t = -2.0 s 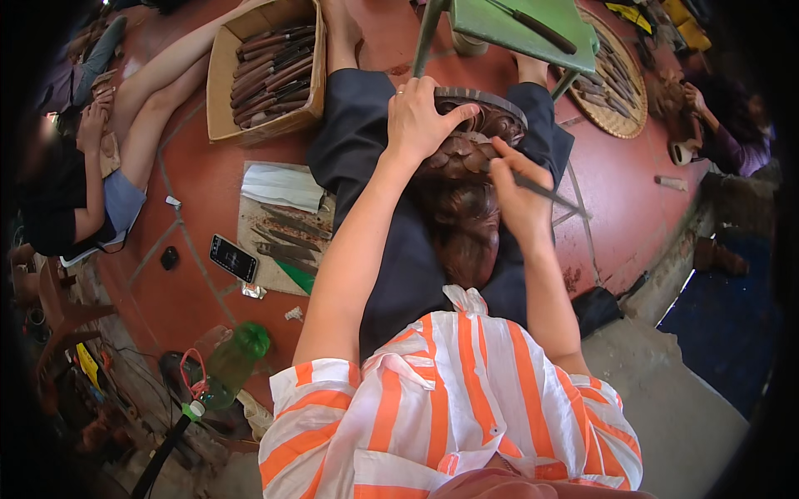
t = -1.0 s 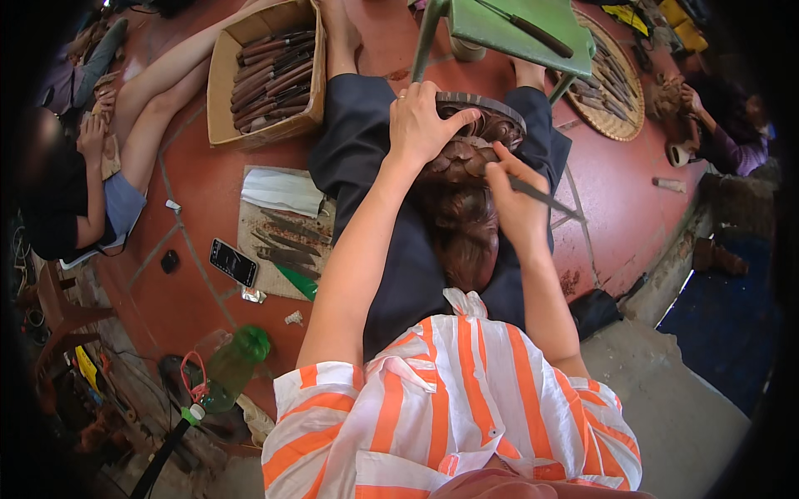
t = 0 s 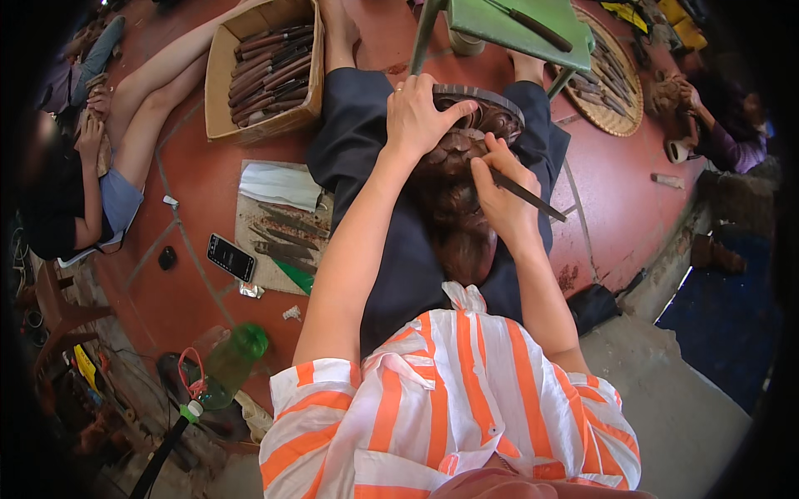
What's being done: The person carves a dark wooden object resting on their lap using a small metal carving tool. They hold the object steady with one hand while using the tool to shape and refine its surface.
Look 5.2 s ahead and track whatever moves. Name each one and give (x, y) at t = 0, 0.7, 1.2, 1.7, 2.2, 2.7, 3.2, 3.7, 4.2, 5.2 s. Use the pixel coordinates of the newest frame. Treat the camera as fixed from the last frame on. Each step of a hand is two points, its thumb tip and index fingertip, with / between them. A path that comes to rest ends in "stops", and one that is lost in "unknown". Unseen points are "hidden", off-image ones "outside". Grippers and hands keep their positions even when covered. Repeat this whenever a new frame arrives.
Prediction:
flat metal carving tool: (517, 190) (532, 181) (507, 201) (516, 206) (566, 232) (496, 240) (475, 239) stops
left hand: (477, 108)/(432, 93) (475, 109)/(432, 97) (474, 110)/(430, 94) (476, 111)/(431, 99) (452, 108)/(426, 85) (505, 288)/(523, 261) (523, 259)/(485, 251) (514, 243)/(486, 248) (517, 238)/(493, 244) (514, 241)/(489, 250)
right hand: (482, 164)/(483, 164) (490, 158)/(488, 160) (476, 168)/(479, 171) (483, 171)/(482, 173) (541, 207)/(538, 206) (483, 205)/(490, 187) (465, 192)/(478, 175) (462, 198)/(475, 179) (463, 196)/(476, 175) (467, 197)/(472, 181)

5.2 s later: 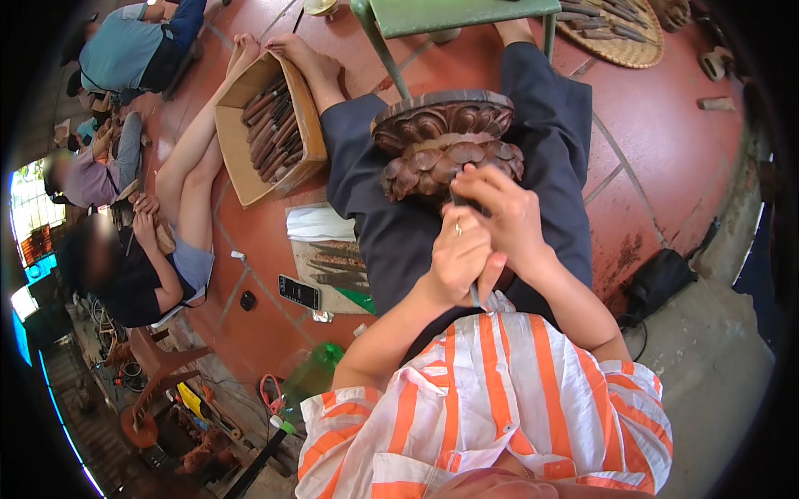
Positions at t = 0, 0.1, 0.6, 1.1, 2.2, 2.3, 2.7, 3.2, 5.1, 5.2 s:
flat metal carving tool: (464, 251) (461, 256) (459, 254) (460, 242) (449, 244) (451, 249) (453, 237) (460, 231) (456, 232) (449, 246)
left hand: (503, 250)/(484, 262) (502, 255)/(481, 268) (499, 252)/(478, 264) (497, 251)/(479, 263) (465, 251)/(466, 256) (468, 254)/(464, 259) (464, 230)/(464, 241) (475, 223)/(472, 231) (467, 225)/(470, 226) (461, 236)/(467, 233)

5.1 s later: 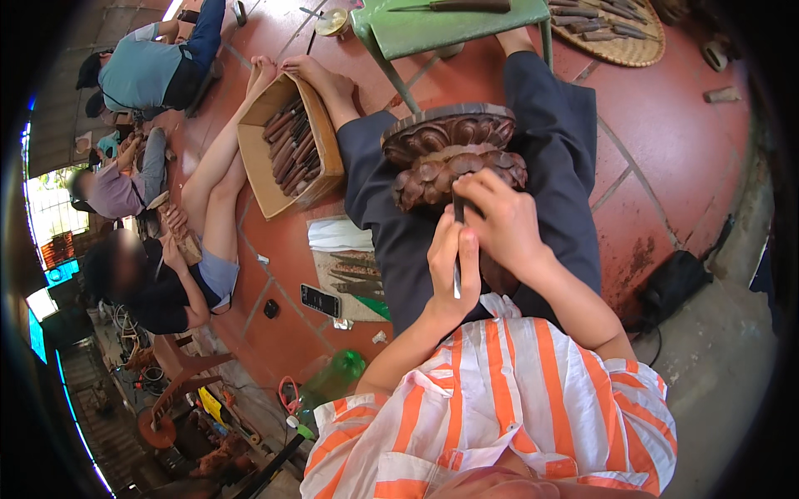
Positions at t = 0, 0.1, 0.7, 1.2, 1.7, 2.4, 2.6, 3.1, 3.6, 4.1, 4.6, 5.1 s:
flat metal carving tool: (458, 241) (452, 254) (452, 252) (453, 239) (461, 259) (464, 257) (476, 264) (564, 173) (499, 126) (494, 122) (494, 123) (507, 117)
left hand: (466, 234)/(471, 235) (461, 244)/(469, 241) (460, 244)/(469, 231) (461, 228)/(470, 226) (476, 259)/(477, 265) (475, 250)/(476, 257) (517, 271)/(504, 262) (397, 128)/(390, 120) (410, 106)/(406, 119) (420, 101)/(411, 119) (420, 98)/(411, 116) (412, 104)/(407, 118)
right hand: (465, 208)/(460, 192) (465, 214)/(456, 198) (466, 216)/(456, 200) (463, 206)/(459, 188) (468, 223)/(465, 207) (471, 229)/(461, 208) (469, 246)/(468, 225) (521, 180)/(515, 187) (463, 160)/(459, 152) (469, 152)/(460, 149) (468, 150)/(459, 146) (473, 144)/(464, 140)

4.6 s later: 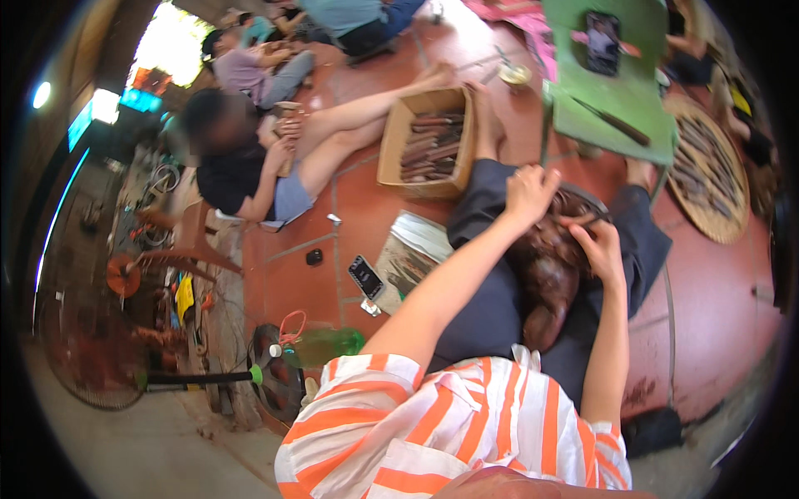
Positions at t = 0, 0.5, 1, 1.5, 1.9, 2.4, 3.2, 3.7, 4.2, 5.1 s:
flat metal carving tool: (598, 218) (608, 218) (595, 217) (596, 222) (592, 229) (592, 218) (591, 211) (592, 211) (630, 231) (595, 221)
right hand: (572, 226)/(566, 221) (578, 224)/(572, 218) (561, 231)/(560, 224) (563, 233)/(561, 224) (561, 235)/(561, 225) (562, 232)/(561, 223) (559, 230)/(558, 224) (561, 228)/(560, 224) (600, 225)/(598, 226) (559, 235)/(559, 226)

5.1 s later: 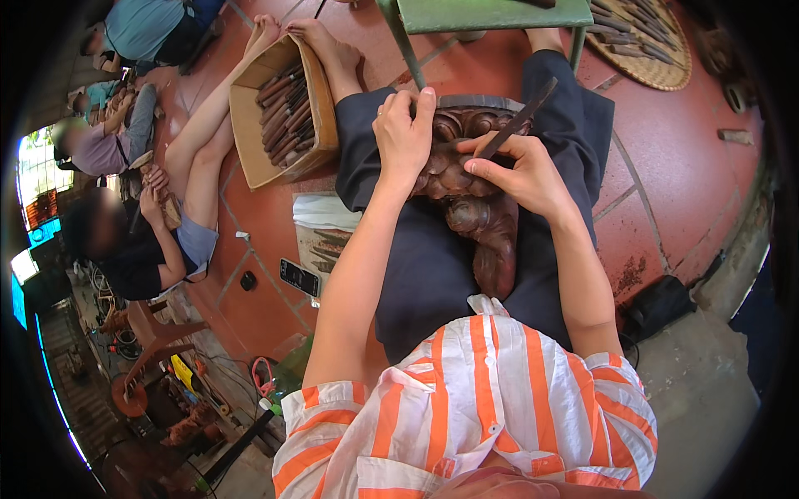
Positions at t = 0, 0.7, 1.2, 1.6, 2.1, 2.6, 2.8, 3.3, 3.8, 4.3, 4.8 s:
flat metal carving tool: (512, 126) (505, 120) (510, 114) (506, 111) (511, 115) (515, 118) (514, 117) (501, 110) (504, 108) (547, 94) (438, 98)
left hand: (430, 91)/(419, 109) (431, 90)/(420, 106) (434, 91)/(422, 105) (434, 91)/(421, 105) (433, 91)/(422, 106) (433, 90)/(421, 105) (434, 91)/(423, 104) (431, 90)/(420, 106) (435, 91)/(424, 105) (426, 86)/(420, 90) (445, 68)/(437, 66)
right hand: (469, 164)/(465, 148) (463, 156)/(465, 150) (469, 148)/(471, 143) (465, 146)/(479, 153) (466, 154)/(467, 149) (470, 156)/(469, 150) (472, 151)/(470, 144) (463, 149)/(473, 152) (466, 143)/(478, 149) (499, 118)/(494, 114) (457, 148)/(457, 154)

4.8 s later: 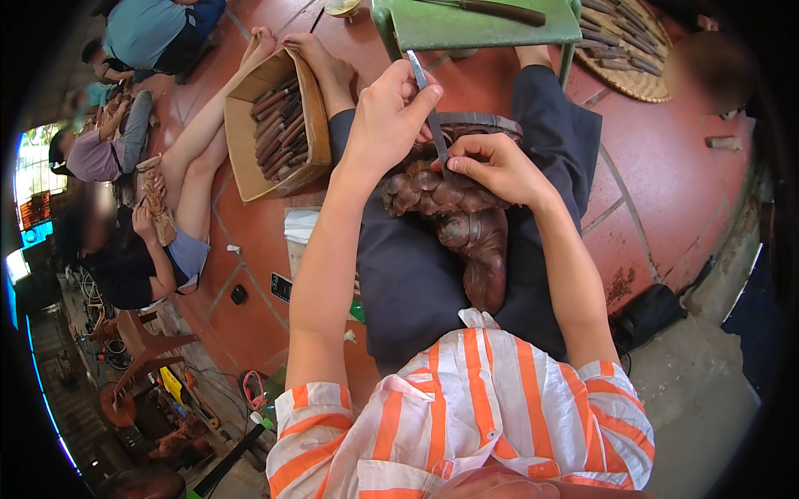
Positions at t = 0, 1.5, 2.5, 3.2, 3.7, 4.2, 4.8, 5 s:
flat metal carving tool: (431, 116) (434, 119) (425, 129) (422, 120) (422, 122) (426, 127) (415, 122) (411, 125)
left hand: (438, 86)/(430, 85) (436, 89)/(428, 88) (425, 100)/(418, 103) (423, 92)/(417, 94) (421, 91)/(416, 95) (429, 99)/(423, 103) (414, 91)/(408, 93) (411, 93)/(409, 96)

